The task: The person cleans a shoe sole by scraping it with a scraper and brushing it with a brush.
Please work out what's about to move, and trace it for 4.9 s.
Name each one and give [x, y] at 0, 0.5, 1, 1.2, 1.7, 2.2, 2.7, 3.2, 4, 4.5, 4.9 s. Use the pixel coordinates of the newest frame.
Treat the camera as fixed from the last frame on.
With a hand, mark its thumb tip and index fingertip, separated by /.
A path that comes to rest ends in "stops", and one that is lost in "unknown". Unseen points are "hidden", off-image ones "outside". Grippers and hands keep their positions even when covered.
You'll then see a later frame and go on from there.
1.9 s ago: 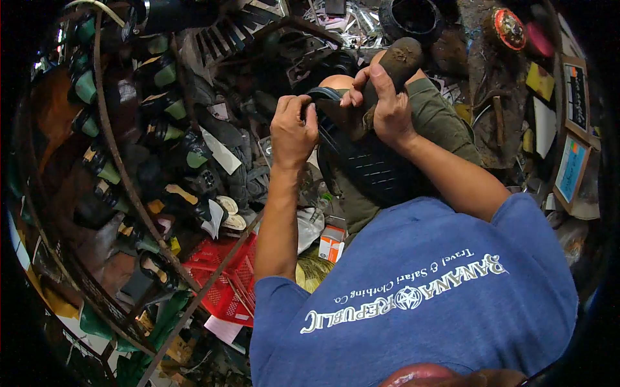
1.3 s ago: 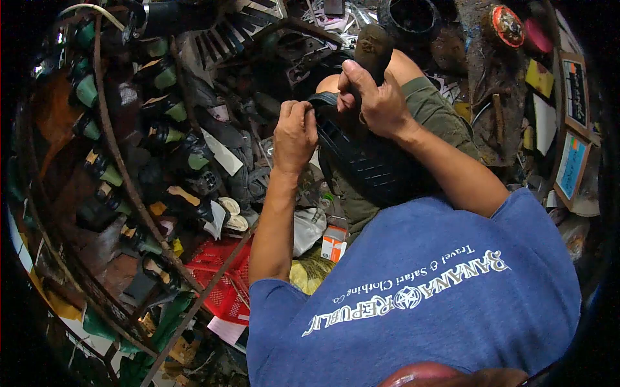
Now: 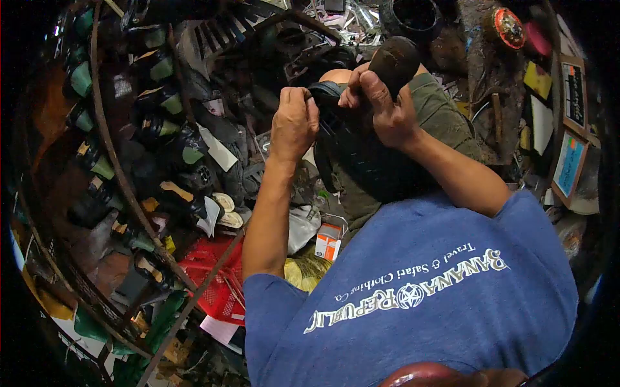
black rubber shoe sole: [362, 150] [362, 152] [354, 146] [350, 154] [203, 210] [295, 120] hidden hidden hidden hidden hidden
black rubber shoe sole: hidden hidden hidden hidden hidden hidden [322, 164] [339, 162] [345, 154] [322, 160] [291, 190]
wide-bladed scraper with brown wrapped handle: [380, 82] [363, 71] [480, 85] [456, 58] [491, 69] [494, 69] [509, 76] [524, 79] [519, 73] [504, 13] hidden
left hand: [312, 100]/[307, 93] [309, 101]/[304, 95] [271, 107]/[279, 103] [344, 99]/[315, 83] [258, 135]/[213, 122] [331, 111]/[345, 94] [333, 132]/[330, 127] [329, 161]/[316, 163] [334, 158]/[327, 159] [317, 168]/[310, 165] [266, 195]/[262, 200]
right hand: [363, 75]/[354, 86] [338, 79]/[328, 67] [450, 70]/[437, 63] [432, 66]/[442, 53] [472, 58]/[481, 51] [475, 58]/[486, 58] [488, 57]/[496, 61] [505, 59]/[512, 68] [503, 60]/[507, 65] [482, 5]/[479, 0] unknown

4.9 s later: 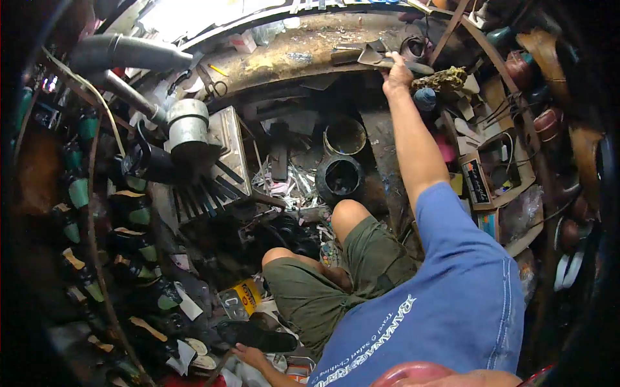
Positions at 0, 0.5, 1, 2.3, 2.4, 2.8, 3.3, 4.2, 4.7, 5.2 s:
black rubber shoe sole: [257, 337] [258, 322] [280, 305] [310, 290] [310, 289] [309, 291] [313, 288] [311, 295] stops
wide-bladed scraper with brown wrapped handle: [392, 62] [400, 72] [347, 75] [347, 241] [345, 238] [315, 240] [366, 214] [319, 245] [317, 246] [320, 253]
left hand: [235, 342]/[231, 346] [227, 328]/[230, 321] [254, 303]/[249, 295] [265, 248]/[265, 253] [265, 248]/[266, 254] [264, 249]/[268, 259] [272, 249]/[268, 253] [265, 256]/[274, 261] [261, 255]/[273, 264] [268, 258]/[275, 259]
right hand: [389, 52]/[391, 54] [375, 65]/[376, 65] [350, 72]/[343, 65] [345, 225]/[330, 237] [341, 224]/[325, 233] [311, 228]/[301, 234] [379, 190]/[361, 200] [318, 234]/[310, 236] [311, 233]/[304, 233] [315, 238]/[309, 247]

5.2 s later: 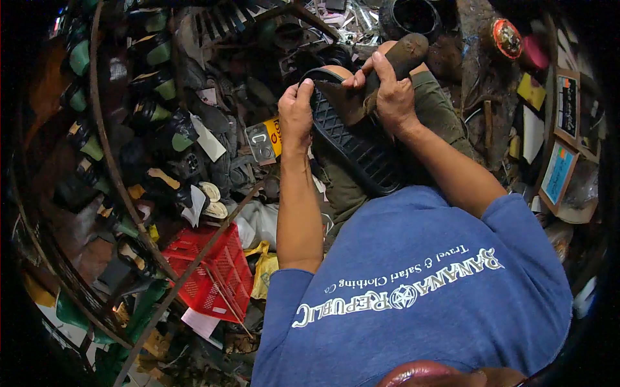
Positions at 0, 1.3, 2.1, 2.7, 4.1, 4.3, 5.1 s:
left hand: [305, 79]/[314, 83] [306, 86]/[311, 86] [311, 96]/[310, 85] [309, 89]/[307, 87] [303, 89]/[297, 86] [276, 85]/[282, 86] [305, 77]/[305, 74]
right hand: [372, 59]/[362, 72] [370, 56]/[360, 72] [378, 74]/[366, 82] [361, 78]/[357, 64] [374, 66]/[363, 80] [383, 66]/[368, 78] [379, 54]/[370, 63]

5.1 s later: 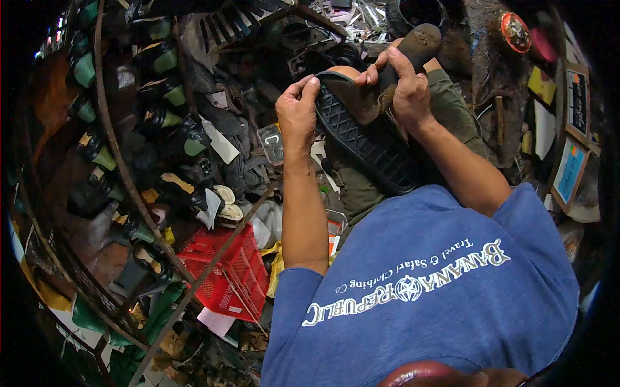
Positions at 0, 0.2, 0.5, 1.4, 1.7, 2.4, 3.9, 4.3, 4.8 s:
left hand: [314, 80]/[315, 76] [311, 77]/[317, 79] [311, 77]/[318, 78] [302, 86]/[317, 79] [302, 82]/[317, 77] [303, 82]/[317, 75] [316, 88]/[314, 80] stops
right hand: [388, 55]/[379, 64] [384, 54]/[375, 67] [384, 53]/[374, 66] [381, 58]/[370, 77] [396, 61]/[378, 74] [395, 51]/[378, 63] [381, 48]/[370, 68] [384, 54]/[373, 70] [385, 58]/[374, 73]

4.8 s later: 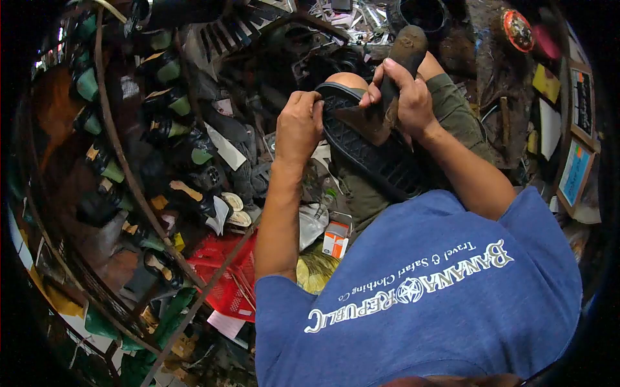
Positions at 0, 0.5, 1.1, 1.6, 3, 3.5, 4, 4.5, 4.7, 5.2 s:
black rubber shoe sole: [368, 144] [371, 145] [373, 148] [371, 149] [371, 146] [393, 151] [376, 157] [360, 146] [372, 141] [365, 146]
wide-bladed scraper with brown wrapped handle: [387, 91] [380, 83] [374, 73] [372, 72] [499, 101] [476, 63] [465, 68] [505, 40] [485, 79] [384, 82]
left hand: [319, 101]/[318, 95] [321, 100]/[317, 94] [320, 99]/[316, 93] [321, 102]/[316, 97] [345, 149]/[332, 136] [347, 150]/[318, 132] [328, 168]/[310, 157] [310, 102]/[311, 89] [310, 88]/[327, 84] [299, 88]/[325, 87]
right hand: [387, 66]/[376, 80] [383, 60]/[372, 73] [376, 51]/[363, 69] [370, 47]/[362, 72] [542, 77]/[521, 75] [466, 75]/[469, 63] [450, 70]/[454, 60] [492, 53]/[492, 26] [476, 78]/[461, 53] [385, 65]/[372, 69]

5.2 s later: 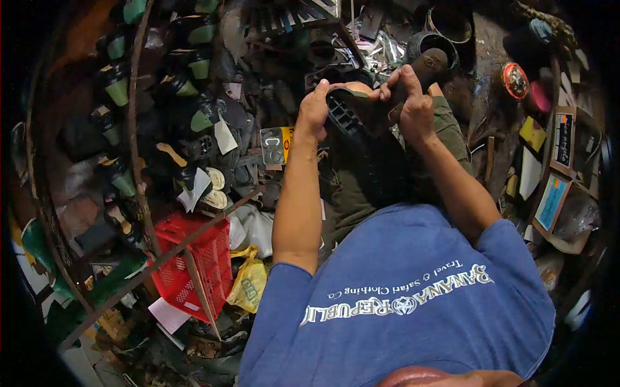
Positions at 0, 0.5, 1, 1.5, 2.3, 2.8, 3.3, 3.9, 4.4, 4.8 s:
wide-bladed scraper with brown wrapped handle: [397, 92] [396, 94] [394, 105] [393, 108] [396, 103] [390, 98] [389, 94] [391, 94] [397, 95] [391, 91]
left hand: [323, 78]/[345, 85] [326, 79]/[346, 86] [324, 83]/[344, 89] [323, 86]/[342, 91] [332, 105]/[332, 97] stops
right hand: [402, 78]/[389, 80] [409, 70]/[386, 83] [402, 86]/[383, 98] [401, 81]/[384, 96] [401, 86]/[385, 99] [393, 82]/[377, 92] [392, 78]/[375, 93] [386, 82]/[370, 97] [394, 83]/[379, 93] [376, 90]/[371, 81]

